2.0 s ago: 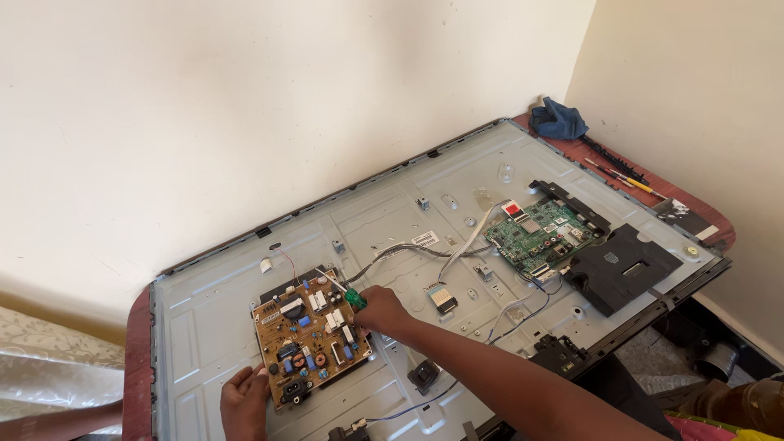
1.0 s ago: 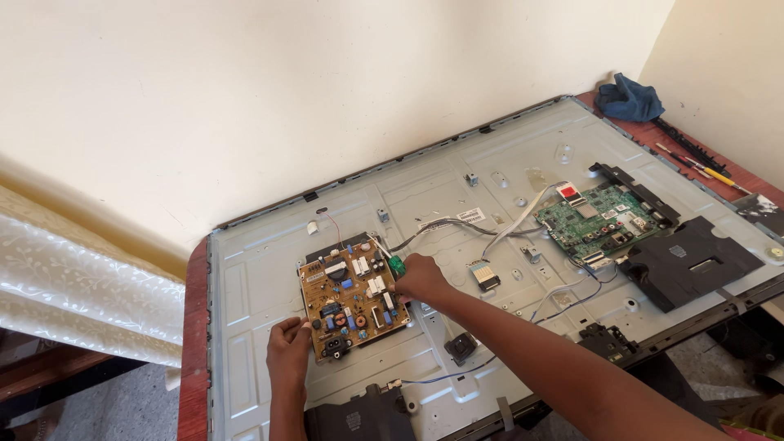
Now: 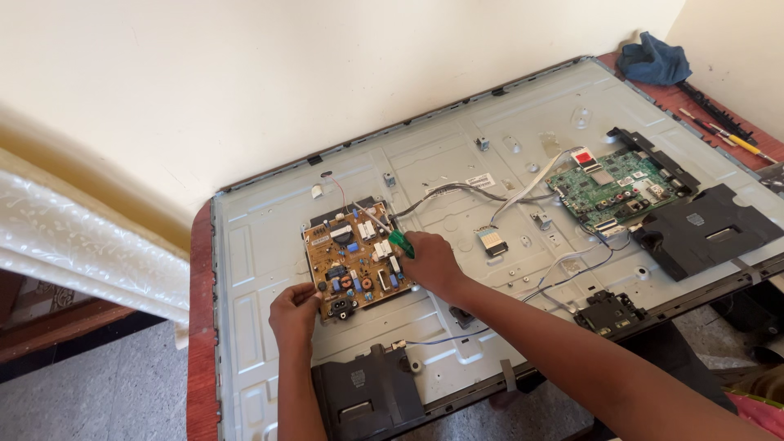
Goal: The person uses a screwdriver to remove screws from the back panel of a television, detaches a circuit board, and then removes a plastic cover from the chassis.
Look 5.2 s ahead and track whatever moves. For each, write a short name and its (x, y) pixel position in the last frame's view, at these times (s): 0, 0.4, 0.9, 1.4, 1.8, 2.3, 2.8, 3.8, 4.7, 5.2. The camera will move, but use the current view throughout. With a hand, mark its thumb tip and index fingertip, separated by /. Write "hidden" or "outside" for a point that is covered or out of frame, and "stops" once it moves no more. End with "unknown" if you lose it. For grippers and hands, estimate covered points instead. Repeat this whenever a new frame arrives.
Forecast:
green-handled screwdriver: (393, 234) (394, 232) (403, 227) (380, 263) (374, 247) (364, 255) (368, 254) (362, 256) (326, 262) (330, 282)
left hand: (318, 294)/(311, 286) (319, 286)/(314, 285) (312, 304)/(298, 303) (348, 317)/(339, 295) (351, 322)/(340, 300) (350, 320)/(339, 299) (351, 320)/(340, 300) (351, 319)/(340, 297) (335, 282)/(329, 263) (344, 293)/(343, 278)
right hand: (402, 252)/(409, 251) (403, 251)/(411, 251) (397, 242)/(411, 246) (397, 276)/(402, 248) (372, 263)/(379, 217) (355, 266)/(356, 229) (355, 262)/(361, 231) (346, 267)/(354, 212) (328, 282)/(310, 261) (335, 304)/(320, 276)

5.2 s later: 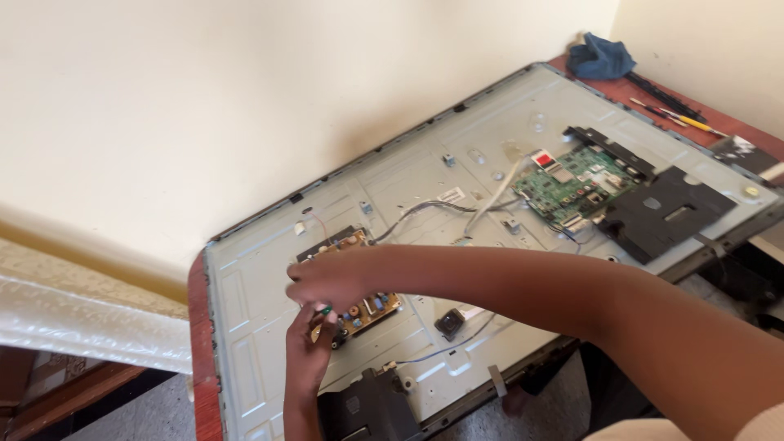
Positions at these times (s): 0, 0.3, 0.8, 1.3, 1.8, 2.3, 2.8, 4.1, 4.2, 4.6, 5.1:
green-handled screwdriver: (321, 306) (309, 303) hidden hidden hidden hidden hidden hidden (302, 326) (281, 310) (279, 313)
left hand: (337, 315)/(334, 301) (326, 316)/(321, 301) (330, 322)/(323, 305) (326, 318)/(320, 297) (330, 314)/(316, 312) (321, 349)/(321, 336) (320, 348)/(267, 322) (323, 335)/(311, 341) (321, 335)/(312, 328) (306, 349)/(317, 331) (314, 345)/(317, 333)
right hand: (327, 327)/(310, 302) (311, 319)/(290, 293) (326, 326)/(305, 306) (322, 316)/(312, 298) (304, 311)/(298, 299) (268, 324)/(267, 314) (274, 338)/(281, 310) (265, 323)/(282, 308) (285, 319)/(278, 290) (280, 321)/(257, 293) (284, 324)/(263, 295)

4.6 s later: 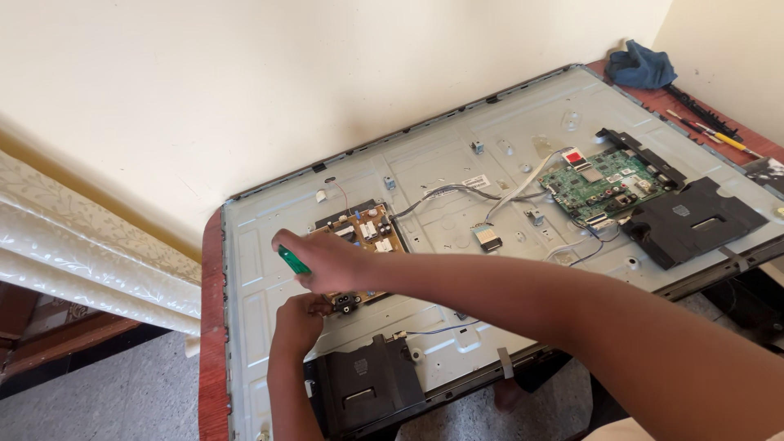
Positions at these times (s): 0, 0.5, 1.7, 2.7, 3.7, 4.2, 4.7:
left hand: (314, 315)/(327, 300) (323, 313)/(327, 302) (337, 290)/(320, 287) (314, 285)/(311, 266) (320, 284)/(305, 264) (324, 284)/(301, 264) (322, 283)/(301, 284)
right hand: (298, 280)/(281, 249) (304, 282)/(288, 251) (308, 287)/(307, 249) (305, 284)/(276, 261) (322, 282)/(284, 263) (280, 269)/(313, 251) (287, 266)/(286, 266)

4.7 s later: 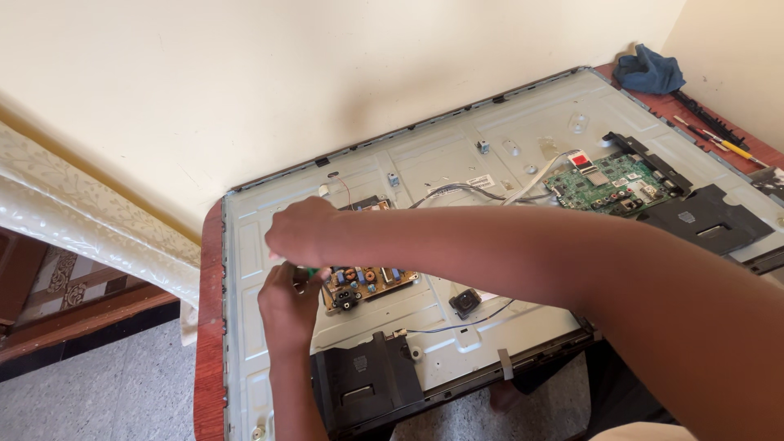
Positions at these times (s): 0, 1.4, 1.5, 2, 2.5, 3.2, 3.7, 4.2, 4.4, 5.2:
small metal screw: hidden hidden hidden hidden (507, 269) (441, 267) (409, 273) (409, 274) (412, 260) (410, 273)
left hand: (326, 274)/(305, 274) (308, 284)/(298, 273) (310, 282)/(302, 267) (310, 284)/(303, 269) (311, 283)/(306, 268) (312, 281)/(306, 266) (316, 278)/(304, 270) stops
right hand: (292, 255)/(291, 255) (447, 214)/(449, 215) (489, 241)/(492, 239) (507, 267)/(508, 266) (514, 264)/(511, 263) (450, 271)/(448, 265) (418, 274)/(415, 271) (416, 275)/(419, 269) (416, 260)/(418, 255) (415, 277)/(415, 268)

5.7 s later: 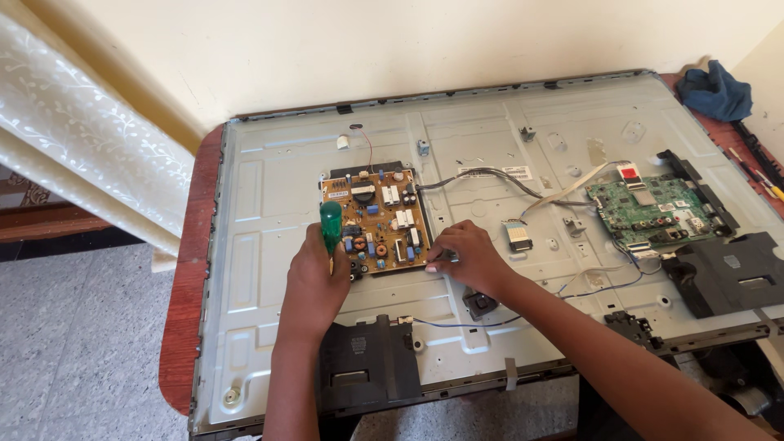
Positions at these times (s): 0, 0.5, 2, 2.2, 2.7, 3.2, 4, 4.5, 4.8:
green-handled screwdriver: (331, 232) (331, 229) (478, 250) (476, 251) (476, 251) (477, 251) (449, 232) (432, 232) (436, 231)
left hand: (341, 249)/(330, 237) (341, 248)/(331, 234) (409, 292)/(427, 268) (409, 291)/(429, 266) (405, 290)/(430, 264) (406, 288)/(430, 264) (426, 272)/(424, 248) (443, 237)/(437, 218) (443, 237)/(440, 216)
right hand: (430, 270)/(433, 259) (431, 273)/(433, 258) (480, 259)/(490, 236) (479, 258)/(488, 236) (480, 257)/(489, 236) (480, 257)/(492, 233) (425, 222)/(480, 212) (425, 227)/(446, 208) (447, 236)/(436, 215)

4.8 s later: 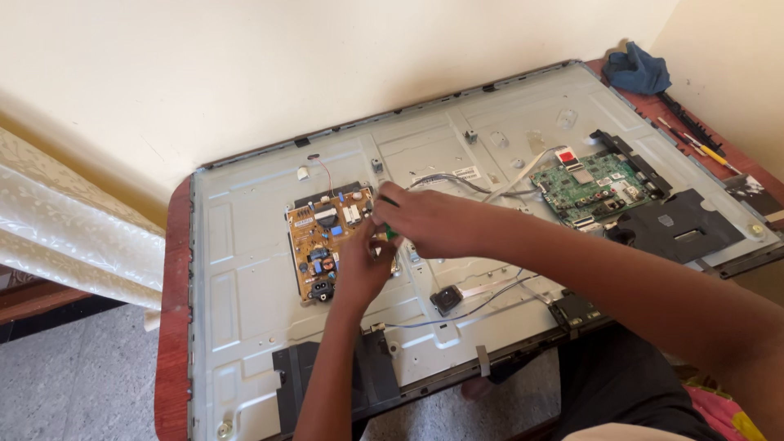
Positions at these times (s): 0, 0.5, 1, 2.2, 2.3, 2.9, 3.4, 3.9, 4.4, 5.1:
green-handled screwdriver: (391, 233) (392, 237) (377, 238) (371, 250) (371, 250) (368, 247) (366, 245) (363, 250) (399, 264) (407, 267)
small metal screw: hidden hidden hidden hidden hidden hidden hidden (482, 265) (376, 188) (369, 197)
left hand: (401, 238)/(395, 219) (403, 243)/(399, 228) (380, 252)/(383, 236) (389, 252)/(380, 240) (387, 252)/(382, 236) (390, 256)/(389, 239) (376, 258)/(371, 238) (372, 258)/(370, 244) (396, 284)/(402, 247) (403, 283)/(404, 247)
right hand: (398, 235)/(385, 218) (399, 238)/(386, 220) (374, 240)/(361, 208) (369, 240)/(390, 227) (364, 240)/(364, 224) (389, 249)/(377, 231) (433, 239)/(436, 225) (498, 268)/(490, 264) (380, 187)/(380, 186) (371, 199)/(370, 200)

